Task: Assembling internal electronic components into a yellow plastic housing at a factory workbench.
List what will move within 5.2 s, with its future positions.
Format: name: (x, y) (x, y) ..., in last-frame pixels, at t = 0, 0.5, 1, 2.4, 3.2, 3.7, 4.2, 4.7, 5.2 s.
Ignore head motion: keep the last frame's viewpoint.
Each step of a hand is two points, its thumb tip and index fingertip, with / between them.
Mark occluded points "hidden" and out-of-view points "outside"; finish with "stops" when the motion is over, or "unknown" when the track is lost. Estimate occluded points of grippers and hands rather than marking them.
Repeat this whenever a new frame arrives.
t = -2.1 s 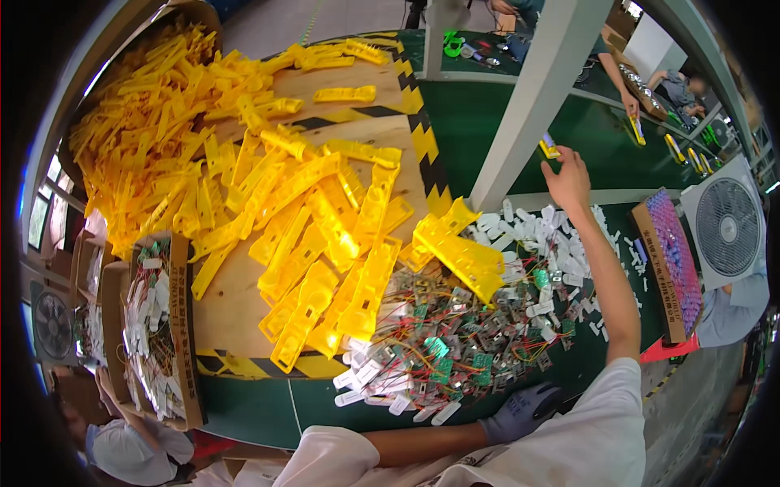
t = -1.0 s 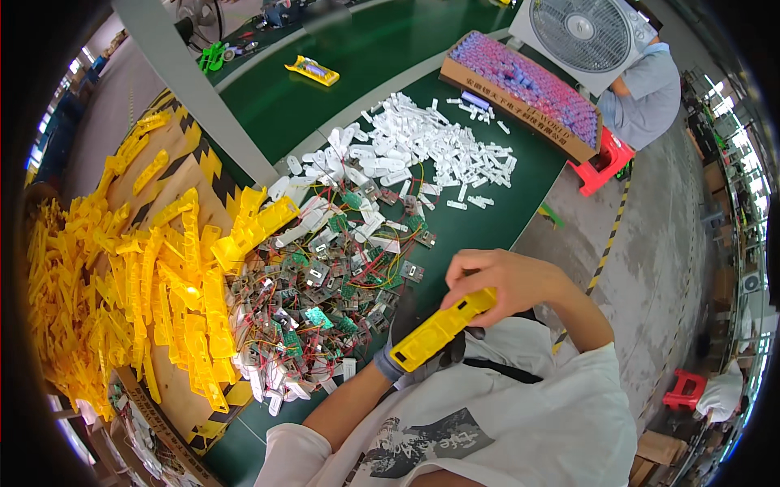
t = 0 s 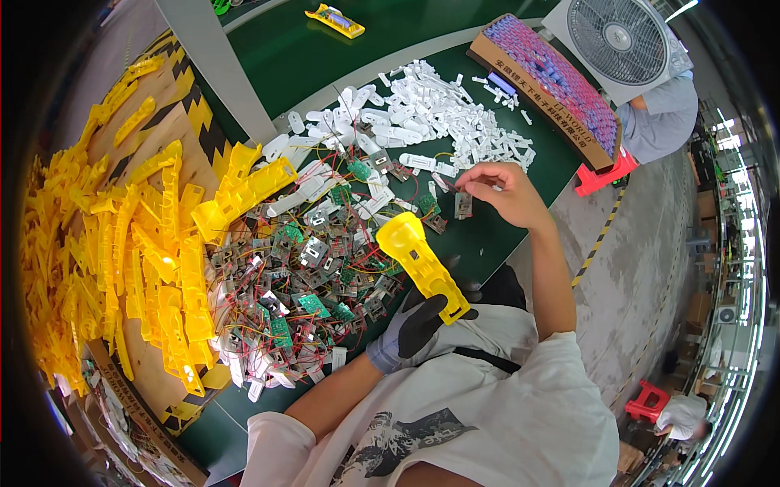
yellow plastic housing: (422, 267) (391, 281) (373, 308) (368, 320) (456, 290) (466, 284) (470, 285) (478, 281) (478, 283)
green circuit board with wires: (463, 205) hidden hidden (509, 327) (450, 262) (452, 264) (461, 264) (475, 263) (468, 265)
left hand: (439, 296)/(450, 259) (420, 286)/(438, 272) (396, 299)/(414, 288) (420, 315)/(375, 292) (437, 308)/(434, 265) (432, 283)/(450, 272) (434, 288)/(449, 271) (440, 287)/(448, 263) (446, 290)/(454, 266)
right hand: (468, 183)/(460, 179) (434, 170)/(434, 156) (538, 299)/(538, 297) (515, 351)/(505, 317) (449, 247)/(470, 265) (453, 243)/(473, 264) (458, 246)/(475, 264) (471, 243)/(490, 264) (465, 242)/(486, 262)

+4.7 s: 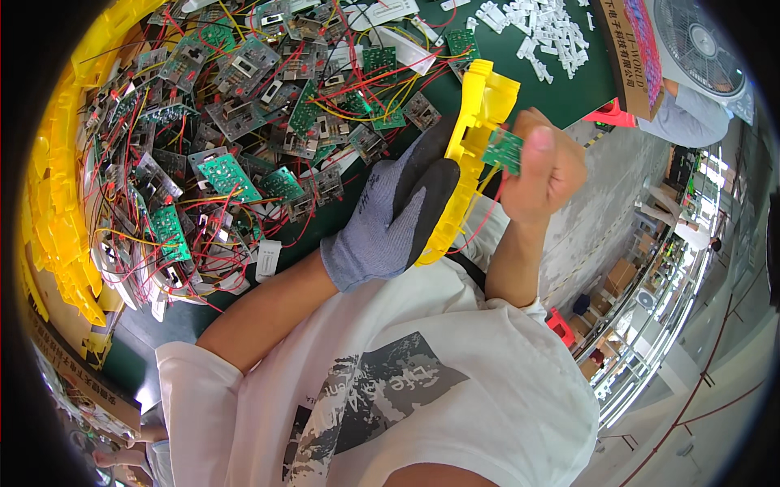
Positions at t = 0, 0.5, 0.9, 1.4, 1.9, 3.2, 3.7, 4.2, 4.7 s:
yellow plastic housing: (467, 164) (469, 167) (452, 170) (443, 172) (443, 175) (437, 177) (405, 178) (401, 169) (458, 159)
green circuit board with wires: (503, 150) (492, 148) (469, 147) (452, 145) (455, 153) (440, 147) (416, 153) (424, 137) (476, 133)
left hand: (441, 165)/(452, 132) (454, 173)/(462, 140) (438, 162)/(448, 145) (428, 165)/(436, 150) (422, 169)/(432, 152) (426, 169)/(432, 146) (357, 193)/(355, 161) (381, 171)/(364, 130) (420, 140)/(436, 118)
right hand: (514, 121)/(519, 158) (504, 115)/(514, 153) (489, 134)/(488, 160) (481, 135)/(477, 164) (483, 144)/(473, 156) (469, 136)/(459, 162) (445, 142)/(440, 164) (447, 135)/(447, 146) (495, 133)/(484, 139)

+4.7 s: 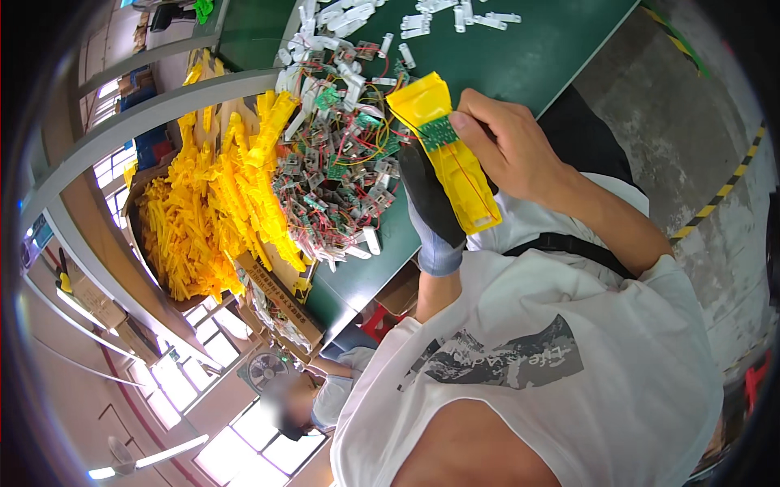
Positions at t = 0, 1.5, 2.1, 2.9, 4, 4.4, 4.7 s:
yellow plastic housing: (448, 156) (458, 149) (452, 150) (404, 143) (459, 149) (453, 131) (462, 171)
green circuit board with wires: (438, 133) (450, 123) (444, 128) (372, 143) hidden hidden hidden
left hand: (400, 158)/(430, 131) (430, 140)/(454, 126) (427, 141)/(450, 132) (374, 182)/(357, 156) (439, 171)/(431, 161) (431, 154)/(422, 148) (432, 195)/(428, 189)
right hand: (455, 122)/(474, 127) (464, 115)/(484, 122) (455, 120)/(477, 126) (461, 156)/(440, 115) (502, 151)/(473, 118) (525, 35)/(528, 14) (532, 28)/(532, 16)

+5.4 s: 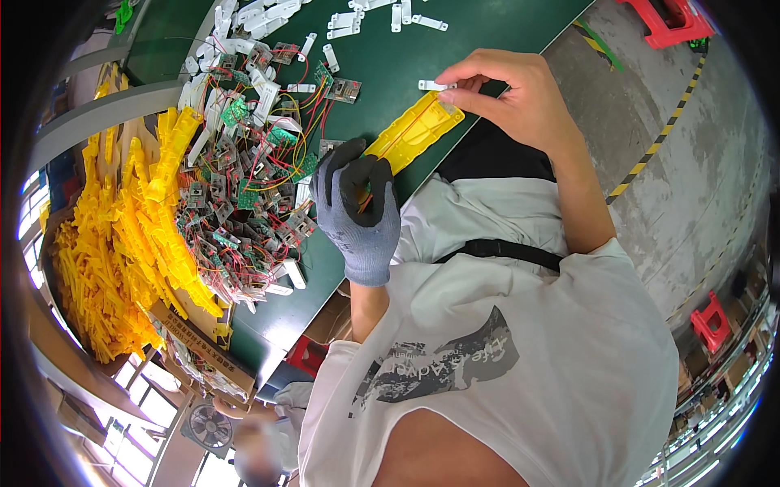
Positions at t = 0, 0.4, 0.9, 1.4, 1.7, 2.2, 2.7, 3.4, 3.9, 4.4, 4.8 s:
yellow plastic housing: (402, 140) (402, 139) (403, 141) (404, 141) (411, 147) (408, 183) (401, 180) (393, 183) (389, 181) (398, 178) (395, 178)
small white plastic strip: (434, 85) (452, 106) (451, 111) (456, 110) (463, 116) (457, 155) (444, 154) hidden hidden hidden hidden
purple cylindrical battery: hidden hidden hidden hidden hidden outside outside (318, 203) (344, 200) (344, 204) (322, 205)
left hand: (381, 167)/(371, 161) (384, 165)/(375, 159) (377, 163)/(372, 156) (387, 162)/(374, 157) (385, 176)/(374, 165) (388, 211)/(377, 197) (389, 216)/(376, 196) (392, 216)/(376, 198) (390, 220)/(373, 194) (400, 215)/(386, 187) (402, 214)/(385, 188)
right hand: (451, 96)/(447, 83) (460, 95)/(457, 86) (441, 97)/(441, 89) (447, 96)/(451, 89) (454, 104)/(438, 78) (467, 50)/(470, 48) outside (430, 173)/(408, 156) (439, 187)/(419, 179) (439, 186)/(425, 176) (426, 171)/(408, 155)

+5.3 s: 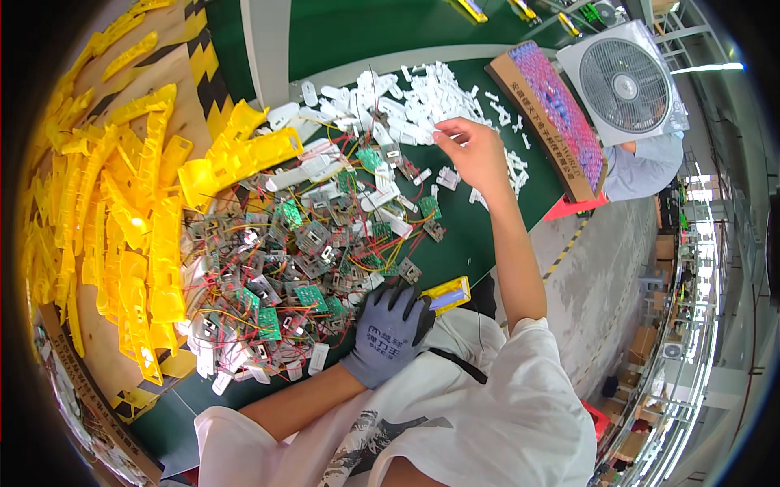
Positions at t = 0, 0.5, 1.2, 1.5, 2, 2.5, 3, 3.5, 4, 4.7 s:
yellow plastic housing: (436, 300) (437, 297) (432, 297) (432, 300) (430, 285) (410, 307) (408, 312) (404, 311) (405, 305) (407, 297)
green circuit board with wires: hidden hidden hidden hidden (429, 280) (409, 294) (412, 299) (406, 301) (415, 303) (419, 303)
purple cylindrical battery: (446, 298) (444, 298) (451, 296) (454, 301) (467, 307) (427, 333) (417, 336) (415, 343) hidden hidden
white oval plastic cover: hidden (427, 129) (449, 226) (457, 272) (466, 286) (444, 315) (451, 321) (427, 302) stops
left hand: (426, 320)/(423, 299) (427, 318)/(425, 297) (423, 319)/(420, 281) (411, 322)/(409, 285) (430, 331)/(396, 269) (397, 307)/(371, 253) (395, 310)/(394, 268) (405, 307)/(396, 274) (408, 309)/(402, 293) (410, 317)/(409, 294)
right hand: (437, 139)/(439, 129) (432, 138)/(437, 132) (464, 201)/(461, 185) (460, 317)/(456, 279) (440, 322)/(461, 296) (433, 347)/(440, 324) (439, 328)/(438, 327) (415, 320)/(422, 285) (412, 326)/(424, 288) (419, 321)/(424, 293)

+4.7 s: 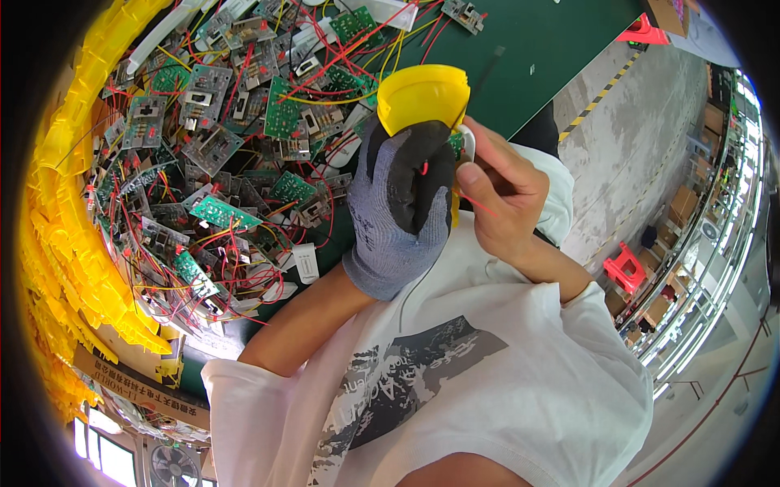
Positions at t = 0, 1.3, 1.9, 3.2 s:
yellow plastic housing: (433, 136) (411, 126) (407, 132) hidden
green circuit board with wires: (455, 144) (439, 134) (430, 149) hidden
white oval plastic cover: (467, 142) (451, 134) (442, 150) hidden
left hand: (443, 167)/(436, 131) (425, 155)/(418, 123) (415, 168)/(413, 135) (466, 167)/(459, 126)
right hand: (458, 173)/(461, 127) (448, 162)/(443, 120) (438, 180)/(436, 135) unknown

